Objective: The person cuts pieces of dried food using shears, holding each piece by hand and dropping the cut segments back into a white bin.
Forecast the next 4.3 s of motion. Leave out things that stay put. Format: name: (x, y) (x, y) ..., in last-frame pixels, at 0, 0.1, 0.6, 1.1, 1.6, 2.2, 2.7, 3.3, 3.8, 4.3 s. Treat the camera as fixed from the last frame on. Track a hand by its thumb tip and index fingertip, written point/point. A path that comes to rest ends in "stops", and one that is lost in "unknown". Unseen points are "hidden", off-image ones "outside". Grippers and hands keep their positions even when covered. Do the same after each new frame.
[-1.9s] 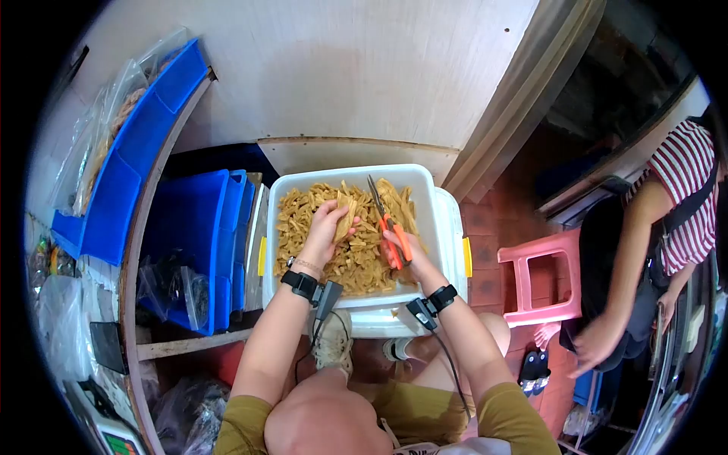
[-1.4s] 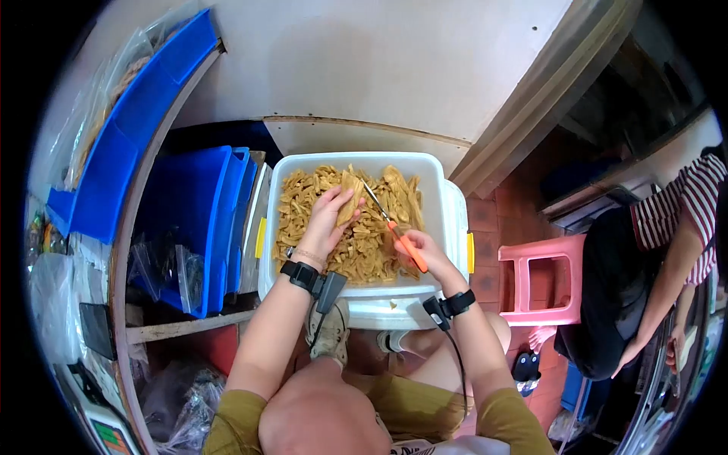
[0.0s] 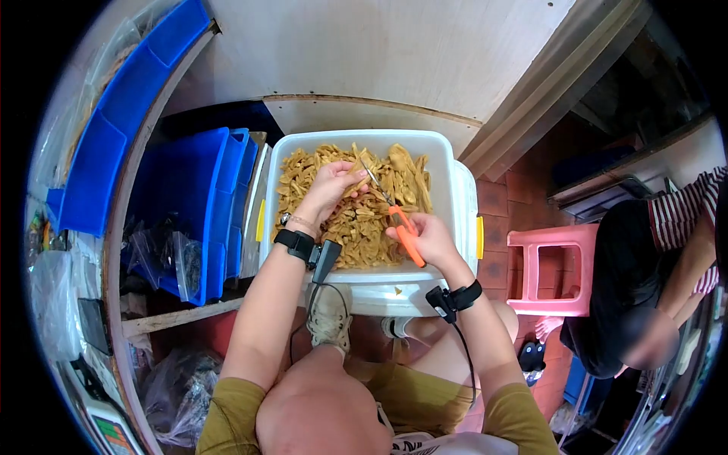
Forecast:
orange-handled shears: (394, 210) (394, 209) (407, 213) (415, 213) (406, 215) (400, 220) (406, 222) (397, 220) stops
flat tan dried food piece: (357, 177) (357, 182) (389, 185) (395, 193) (378, 186) (374, 206) (357, 180) (367, 188) (362, 184) (369, 191)
left hand: (365, 169)/(363, 169) (362, 170)/(363, 171) (388, 167)/(387, 174) (381, 160)/(378, 168) (382, 177)/(381, 179) (381, 199)/(380, 202) (357, 175)/(362, 166) (375, 188)/(370, 182) (365, 172)/(363, 171) (374, 186)/(371, 181)
right hand: (391, 231)/(408, 235) (388, 230)/(406, 234) (404, 218)/(407, 229) (410, 214)/(411, 222) (399, 232)/(407, 234) (392, 236)/(412, 245) (398, 235)/(411, 241) (392, 236)/(408, 241) (388, 231)/(405, 239) (390, 227)/(408, 239)

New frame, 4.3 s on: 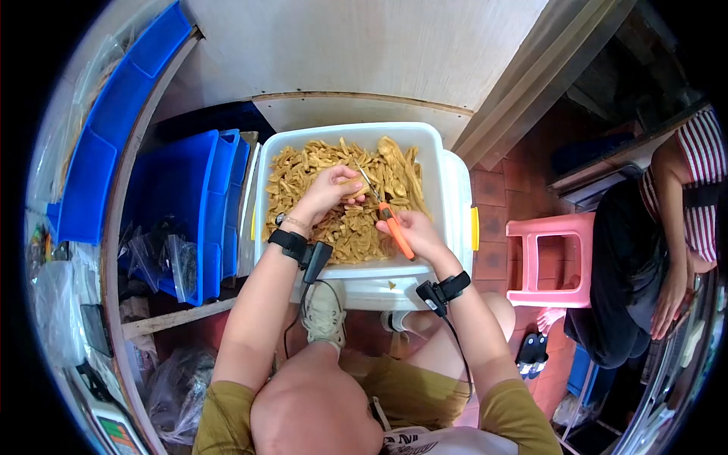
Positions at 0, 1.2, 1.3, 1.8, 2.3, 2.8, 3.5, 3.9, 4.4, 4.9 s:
orange-handled shears: (384, 210) (381, 211) (383, 211) (382, 211) (383, 212) (383, 209) (384, 208) (401, 197) (383, 210) (382, 211)
flat tan dried food piece: (356, 185) (341, 168) (339, 169) (346, 177) (352, 185) (349, 178) (348, 173) (343, 174) (339, 164) (347, 177)
left hand: (360, 180)/(358, 175) (332, 161)/(331, 153) (340, 164)/(339, 153) (353, 173)/(354, 163) (353, 177)/(354, 167) (351, 174)/(350, 168) (345, 169)/(349, 166) (338, 170)/(342, 169) (332, 159)/(335, 154) (351, 172)/(349, 173)
right hand: (378, 221)/(398, 233) (377, 226)/(391, 231) (375, 227)/(392, 231) (374, 225)/(392, 230) (374, 227)/(394, 232) (376, 225)/(399, 233) (376, 224)/(401, 234) (389, 207)/(401, 222) (377, 224)/(391, 234) (375, 224)/(394, 232)

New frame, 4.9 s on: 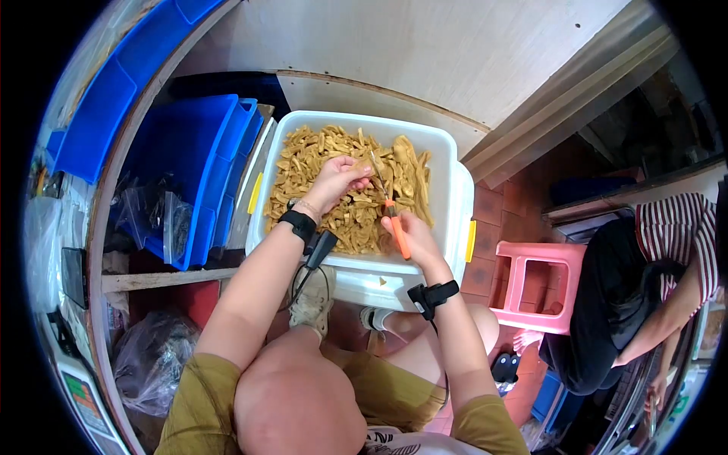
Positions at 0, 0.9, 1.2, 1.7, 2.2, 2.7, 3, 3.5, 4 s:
left hand: (367, 162)/(365, 163) (365, 161)/(362, 165) (369, 173)/(364, 171) (362, 162)/(364, 162) (352, 153)/(357, 152) (365, 168)/(366, 162) (363, 165)/(360, 162) (366, 170)/(366, 167) (364, 164)/(366, 161)

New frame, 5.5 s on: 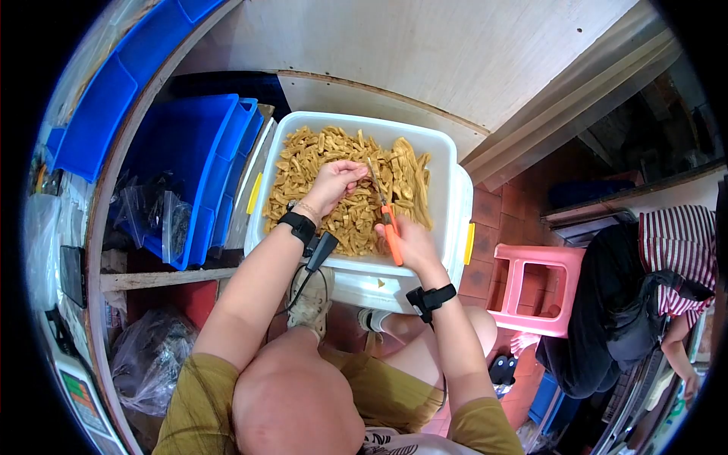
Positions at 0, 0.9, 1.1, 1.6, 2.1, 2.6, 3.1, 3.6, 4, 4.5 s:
orange-handled shears: (387, 212) (389, 206) (399, 201) (389, 206) (387, 209) (384, 211) (384, 210) (388, 207) (385, 209) (382, 212)
left hand: (364, 166)/(366, 165) (363, 169)/(365, 168) (361, 166)/(363, 165) (349, 152)/(353, 152) (357, 163)/(358, 164) (363, 171)/(363, 172) (361, 170)/(360, 170) (360, 168)/(361, 170) (351, 159)/(354, 158) (354, 162)/(358, 161)
right hand: (376, 226)/(397, 234) (380, 221)/(398, 233) (387, 213)/(402, 228) (379, 225)/(401, 227) (378, 226)/(398, 230) (377, 224)/(394, 233) (375, 225)/(392, 235) (380, 221)/(395, 234) (374, 228)/(397, 230) (372, 231)/(399, 233)

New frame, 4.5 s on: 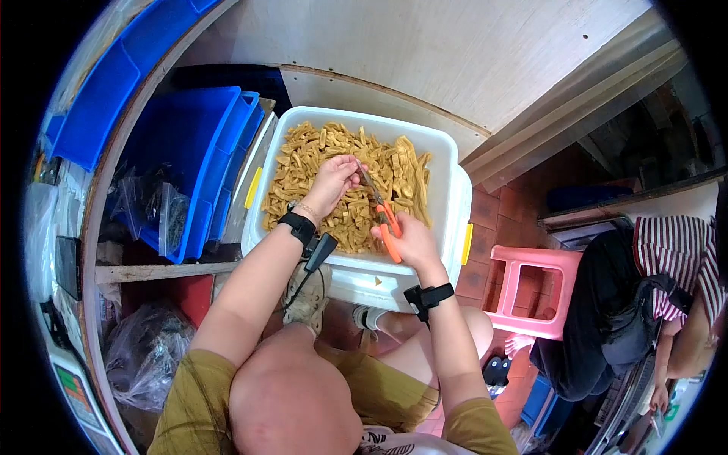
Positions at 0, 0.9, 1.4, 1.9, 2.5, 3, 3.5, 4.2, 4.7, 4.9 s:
orange-handled shears: (382, 209) (382, 210) (385, 207) (384, 208) (384, 208) (385, 208) (385, 208) (384, 208) (400, 198) (427, 189)
left hand: (355, 159)/(359, 158) (356, 158)/(360, 161) (361, 166)/(363, 167) stops
right hand: (372, 228)/(399, 232) (375, 227)/(396, 234) (377, 224)/(396, 233) (378, 224)/(393, 234) (377, 223)/(399, 238) (378, 223)/(400, 239) (379, 221)/(398, 240) (377, 222)/(396, 237) (389, 210)/(402, 227) (415, 195)/(414, 214)

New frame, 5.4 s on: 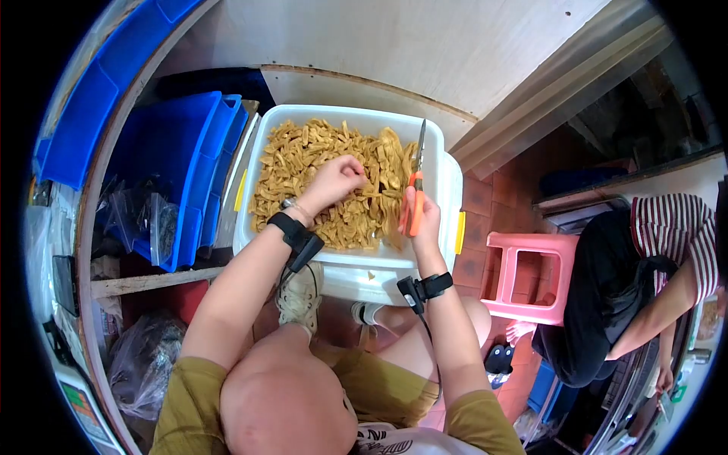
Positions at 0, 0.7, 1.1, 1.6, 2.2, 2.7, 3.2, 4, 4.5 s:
orange-handled shears: (417, 179) (413, 180) (418, 179) (415, 180) (386, 186) (387, 188) (379, 196) (372, 205) (371, 203)
long tan dried food strip: hidden (389, 170) (391, 176) (354, 136) (308, 187) (324, 194) stops
left hand: (363, 172)/(359, 173) (378, 204)/(380, 199) (379, 178)/(373, 170) (341, 115)/(336, 120) (311, 138)/(323, 145) (348, 159)/(348, 162) (349, 161)/(346, 160) (351, 175)/(349, 169) (342, 162)/(345, 169)
right hand: (407, 185)/(404, 201) (405, 185)/(402, 201) (407, 186)/(405, 200) (404, 189)/(407, 205) (383, 205)/(393, 204) (377, 210)/(397, 212) (370, 219)/(391, 220) (365, 224)/(389, 227) (367, 224)/(389, 229)

